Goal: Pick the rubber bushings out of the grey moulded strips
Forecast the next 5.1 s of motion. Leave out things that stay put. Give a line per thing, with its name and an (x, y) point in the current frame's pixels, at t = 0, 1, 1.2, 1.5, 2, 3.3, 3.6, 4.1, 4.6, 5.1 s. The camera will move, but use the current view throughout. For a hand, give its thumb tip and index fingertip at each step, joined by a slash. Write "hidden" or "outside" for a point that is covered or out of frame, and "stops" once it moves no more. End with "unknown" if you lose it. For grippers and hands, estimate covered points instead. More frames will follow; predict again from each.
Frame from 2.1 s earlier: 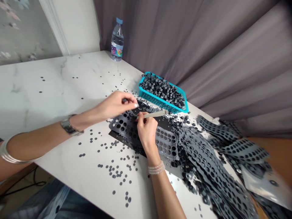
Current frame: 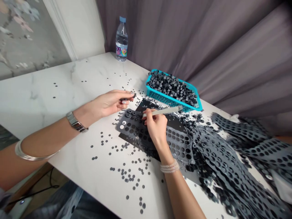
white pen-shaped picking tool: (164, 111) (164, 110) (160, 109) (157, 110) (155, 110) (164, 111) (162, 110) (161, 111) (170, 111) (173, 110)
handful of small rubber bushings: (125, 100) (128, 104) (127, 106) (135, 111) hidden hidden hidden hidden (128, 106) (134, 107)
left hand: (136, 96)/(134, 96) (135, 99)/(137, 99) (134, 104)/(140, 102) (132, 108)/(138, 110) (134, 113)/(136, 115) (139, 116)/(142, 116) (140, 116)/(142, 117) (139, 115)/(141, 118) (138, 101)/(137, 101) (136, 102)/(141, 101)
right hand: (149, 108)/(143, 115) (148, 105)/(143, 111) (143, 107)/(139, 114) (142, 108)/(138, 114) (141, 109)/(138, 116) (149, 109)/(145, 117) (147, 110)/(144, 118) (147, 110)/(143, 118) (154, 107)/(148, 112) (157, 105)/(151, 109)

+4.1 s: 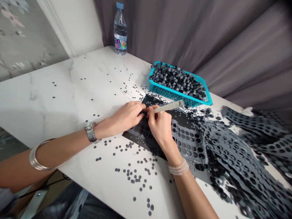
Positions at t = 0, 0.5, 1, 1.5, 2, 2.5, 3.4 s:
white pen-shaped picking tool: (167, 107) (177, 107) (181, 106) (166, 105) (166, 104) (167, 104) (200, 103)
handful of small rubber bushings: hidden (131, 103) (137, 104) (131, 103) (142, 110) (131, 93) (135, 106)
left hand: (143, 113)/(145, 115) (141, 97)/(140, 98) (139, 98)/(144, 97) (140, 99)/(142, 101) (142, 111)/(144, 110) (143, 97)/(144, 97) (144, 98)/(144, 97)
right hand: (151, 107)/(147, 115) (159, 103)/(152, 109) (162, 101)/(156, 106) (148, 104)/(144, 111) (150, 106)/(147, 113) (151, 105)/(147, 112) (179, 93)/(170, 98)

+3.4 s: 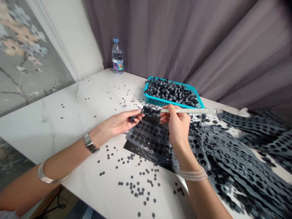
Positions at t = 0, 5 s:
white pen-shaped picking tool: (189, 111) (202, 143)
right hand: (170, 103)/(163, 108) (190, 134)/(202, 135)

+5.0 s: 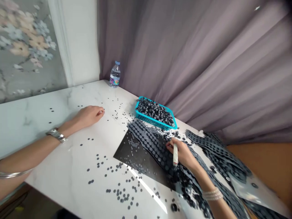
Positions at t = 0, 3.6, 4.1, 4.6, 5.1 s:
white pen-shaped picking tool: (175, 155) (175, 200) (170, 189) (184, 182) (174, 200)
grey moulded strip studded with bushings: (151, 144) hidden (127, 140) (123, 138) (123, 138)
right hand: (168, 147)/(175, 148) (172, 191)/(179, 172) (171, 180)/(170, 167) (165, 160)/(164, 153) (158, 173)/(155, 167)

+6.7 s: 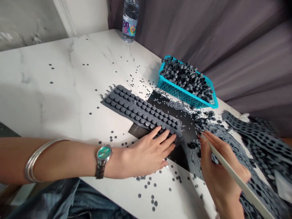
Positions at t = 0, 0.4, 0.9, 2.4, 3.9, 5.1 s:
white pen-shaped picking tool: (233, 175) (233, 179) (223, 198) (224, 180) (207, 189) (201, 193)
left hand: (170, 161)/(175, 144) (170, 163)/(176, 144) (167, 163)/(174, 145) (168, 163)/(174, 145) (167, 166)/(173, 146) (166, 167)/(169, 144)
right hand: (203, 141)/(206, 133) (202, 149)/(197, 142) (192, 155)/(193, 150) (199, 145)/(196, 143) (181, 146)/(178, 146) (177, 154)/(174, 154)

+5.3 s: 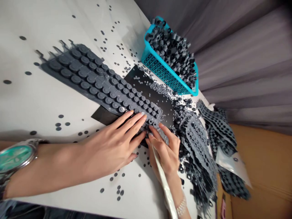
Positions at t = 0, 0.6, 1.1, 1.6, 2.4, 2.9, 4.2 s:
white pen-shaped picking tool: (163, 178) (186, 173) (164, 171) (184, 155) (158, 179) (190, 168) (169, 167)
right hand: (150, 139)/(147, 140) (166, 131)/(164, 130) (149, 130)/(145, 130) (170, 125)/(167, 124) (148, 138)/(143, 136) (168, 132)/(167, 131) (149, 129)/(146, 129)

